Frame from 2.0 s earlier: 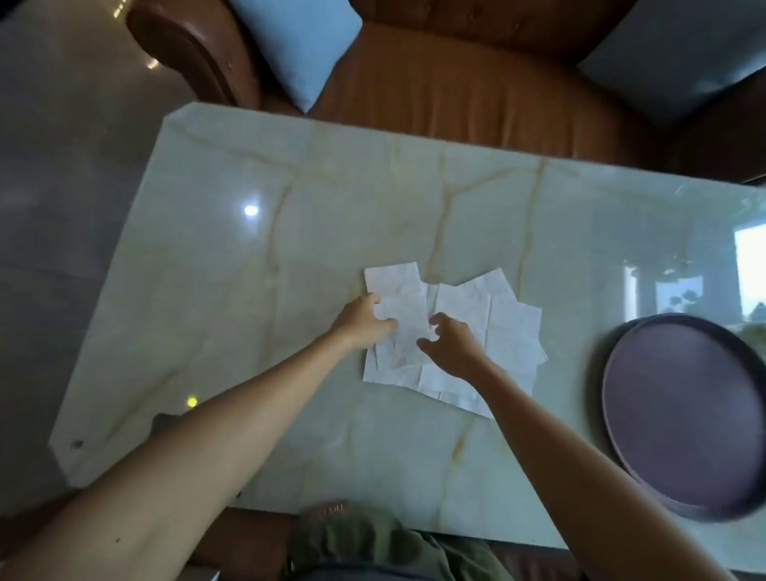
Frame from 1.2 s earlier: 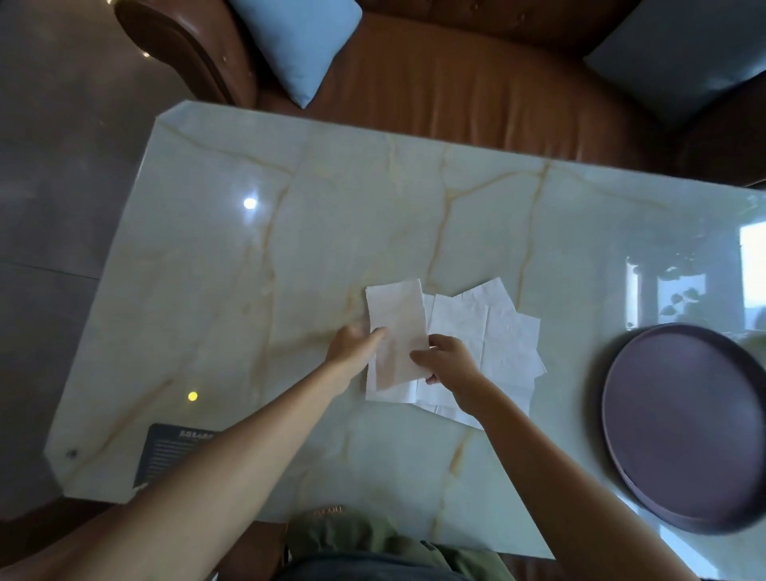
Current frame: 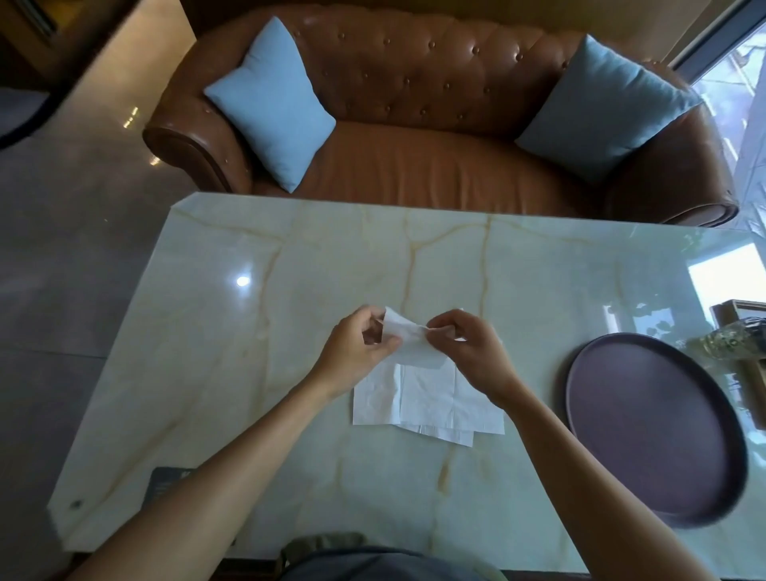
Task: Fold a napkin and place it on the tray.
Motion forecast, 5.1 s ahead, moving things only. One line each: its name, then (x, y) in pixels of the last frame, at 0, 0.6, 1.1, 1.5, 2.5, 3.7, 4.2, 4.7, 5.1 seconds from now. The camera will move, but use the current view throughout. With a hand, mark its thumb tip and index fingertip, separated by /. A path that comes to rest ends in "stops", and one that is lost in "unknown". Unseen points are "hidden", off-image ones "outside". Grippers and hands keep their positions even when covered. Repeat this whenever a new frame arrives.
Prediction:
white paper napkin: (413, 340) (419, 337) (415, 358) (416, 329) (410, 333) (428, 368) (446, 376) (558, 379) (644, 399)
left hand: (401, 339)/(391, 323) (399, 327)/(397, 326) (407, 322)/(411, 329) (392, 303)/(398, 307) (397, 325)/(415, 328) (424, 339)/(426, 343) (444, 351)/(441, 357) (547, 361)/(544, 350) (607, 387)/(602, 388)
right hand: (431, 333)/(430, 329) (439, 324)/(437, 325) (426, 324)/(425, 332) (446, 328)/(436, 327) (430, 329)/(429, 337) (439, 340)/(437, 349) (508, 377)/(502, 378) (559, 390)/(549, 386) (654, 408)/(646, 409)

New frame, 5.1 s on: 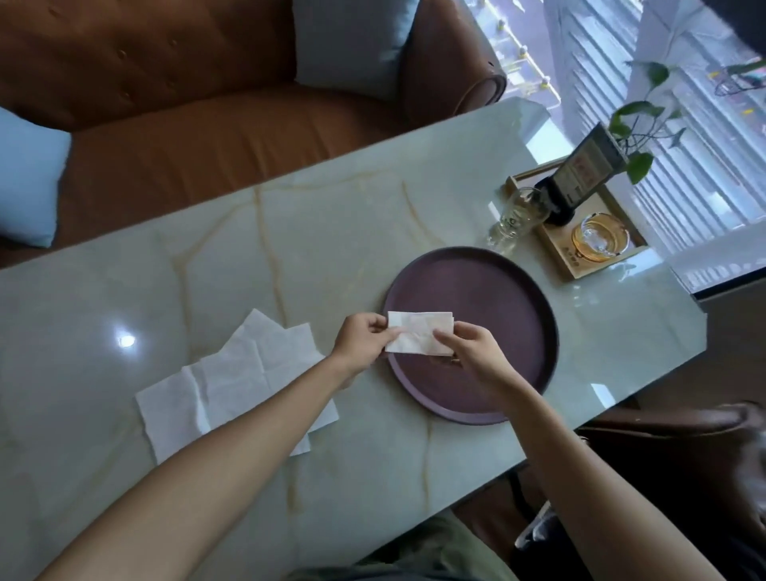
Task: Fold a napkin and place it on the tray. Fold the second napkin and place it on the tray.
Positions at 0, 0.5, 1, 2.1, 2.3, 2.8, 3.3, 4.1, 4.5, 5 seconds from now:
white paper napkin: (420, 333) (457, 334) (457, 341) (462, 337) stops
white paper napkin: (261, 375) (261, 375) (261, 375) (266, 393) (268, 397) (253, 417) (215, 443) (217, 417) (218, 413) (211, 415)
left hand: (397, 331)/(396, 332) (440, 326)/(435, 324) (430, 332)/(423, 328) (216, 410)/(194, 409) (220, 412)/(199, 408) (205, 416)/(191, 427) (168, 400)/(224, 410) (186, 417)/(175, 391) (189, 419)/(190, 405) (178, 410)/(186, 411)
right hand: (436, 335)/(430, 339) (478, 344)/(479, 341) (486, 347)/(496, 345) (295, 390)/(317, 376) (296, 395)/(308, 397) (292, 398)/(299, 400) (196, 456)/(209, 447) (221, 408)/(250, 412) (228, 394)/(233, 384) (213, 392)/(214, 394)

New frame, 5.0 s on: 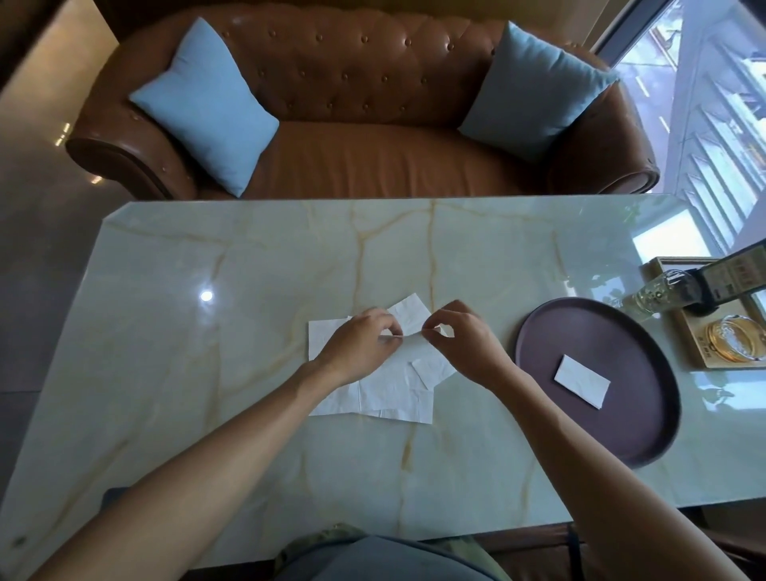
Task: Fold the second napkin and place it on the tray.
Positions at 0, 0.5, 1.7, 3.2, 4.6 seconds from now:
white paper napkin: (410, 350) (404, 361) (416, 336) (504, 353) (586, 383)
left hand: (398, 335)/(399, 338) (400, 333)/(399, 346) (412, 319)/(422, 327) (502, 319)/(498, 329) (570, 368)/(567, 367)
right hand: (426, 331)/(424, 334) (433, 334)/(431, 342) (440, 327)/(444, 334) (510, 328)/(532, 345) (605, 394)/(600, 402)

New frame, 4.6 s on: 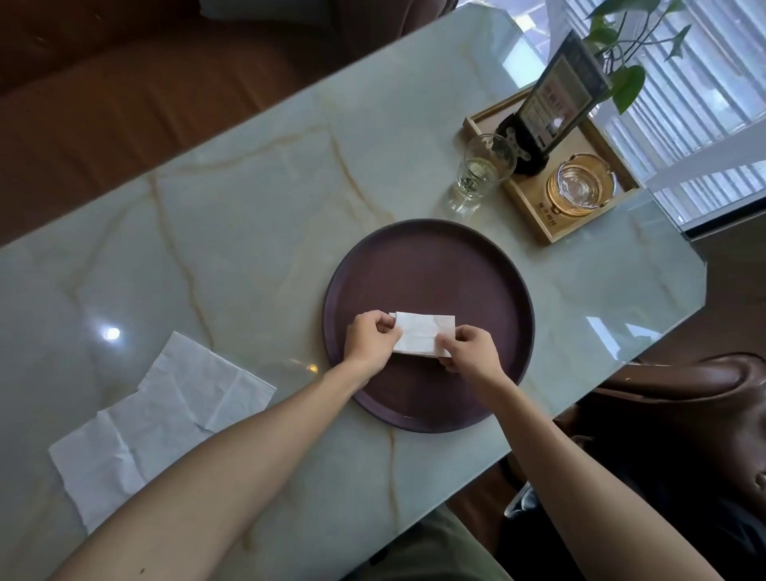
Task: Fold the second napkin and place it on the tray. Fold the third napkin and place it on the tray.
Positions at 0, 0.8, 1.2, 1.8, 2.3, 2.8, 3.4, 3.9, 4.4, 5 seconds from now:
white paper napkin: (129, 446) (129, 446) (129, 446) (129, 446) (129, 446) (129, 446) (126, 472) (98, 490) (90, 509) (78, 513)
left hand: (398, 327)/(397, 326) (390, 327)/(387, 327) (391, 322)/(389, 325) (393, 322)/(397, 321) (391, 325)/(383, 323) (235, 368)/(235, 377) (92, 503)/(63, 512) (85, 508)/(63, 532) (49, 490)/(102, 480) (3, 522)/(49, 496)
right hand: (444, 342)/(443, 351) (452, 342)/(450, 350) (451, 340)/(450, 352) (455, 347)/(454, 359) (462, 349)/(468, 366) (297, 354)/(311, 360) (159, 450)/(187, 422) (121, 471)/(130, 474) (118, 498)/(130, 503) (65, 492)/(70, 508)

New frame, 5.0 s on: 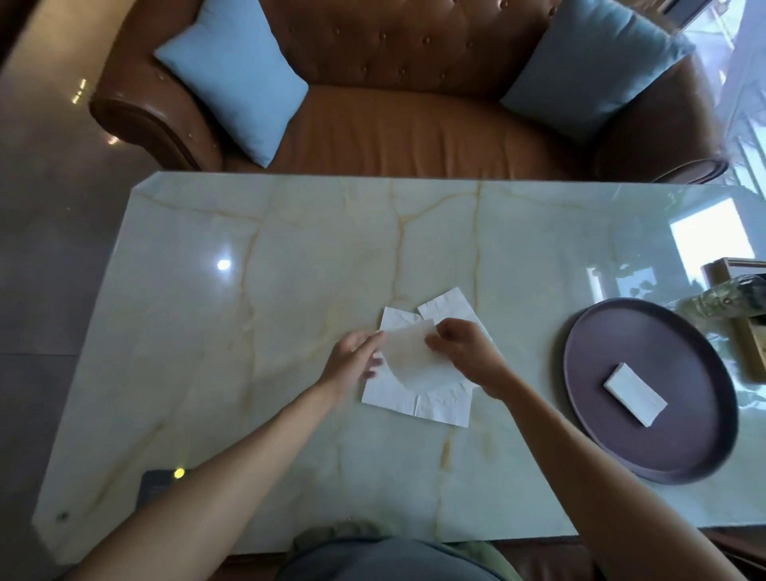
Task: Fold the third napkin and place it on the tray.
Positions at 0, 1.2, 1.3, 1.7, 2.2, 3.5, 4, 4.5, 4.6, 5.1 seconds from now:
white paper napkin: (415, 357) (475, 334) (461, 331) (455, 337) (451, 333) (468, 327) (475, 316) (474, 313) (479, 314) (481, 319)
left hand: (388, 333)/(381, 338) (449, 320)/(444, 330) (451, 323)/(447, 333) (436, 323)/(431, 332) (419, 342)/(414, 297) (456, 284)/(476, 304) (455, 282)/(460, 298) (467, 314)/(461, 281) (465, 317)/(469, 308) (468, 333)/(473, 315)
right hand: (429, 338)/(436, 349) (535, 323)/(536, 333) (534, 325)/(529, 319) (476, 323)/(483, 327) (487, 313)/(489, 318) (489, 312)/(504, 322) (516, 288)/(507, 299) (511, 308)/(512, 283) (515, 312)/(507, 293) (504, 335)/(502, 313)

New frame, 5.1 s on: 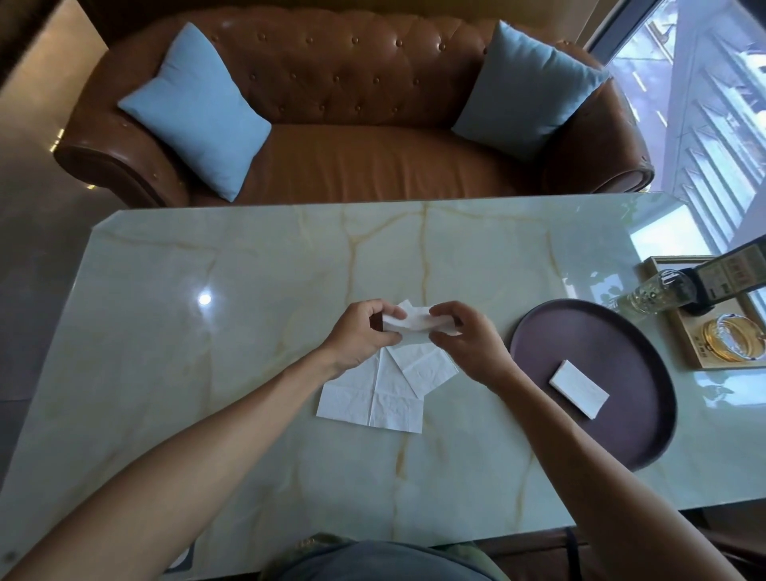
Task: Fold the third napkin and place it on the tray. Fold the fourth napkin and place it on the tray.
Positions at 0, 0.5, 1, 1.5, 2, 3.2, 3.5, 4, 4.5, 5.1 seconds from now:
white paper napkin: (416, 325) (416, 335) (420, 345) (447, 347) (512, 366) (559, 397) (559, 398) (562, 398) (587, 400) (587, 400)
white paper napkin: (424, 363) (424, 363) (424, 363) (424, 363) (424, 363) (424, 363) (424, 363) (424, 363) (424, 363) (418, 327)
left hand: (399, 337)/(403, 320) (396, 322)/(399, 327) (410, 321)/(414, 325) (444, 322)/(444, 329) (505, 351)/(504, 350) (563, 375)/(559, 368) (560, 368)/(560, 370) (563, 363)/(558, 369) (497, 352)/(502, 353) (397, 339)/(382, 343)
right hand: (433, 337)/(431, 317) (426, 329)/(428, 327) (425, 321)/(427, 331) (497, 326)/(490, 331) (544, 371)/(532, 372) (600, 404)/(597, 408) (602, 405)/(600, 413) (611, 401)/(610, 425) (558, 354)/(563, 369) (427, 347)/(439, 336)

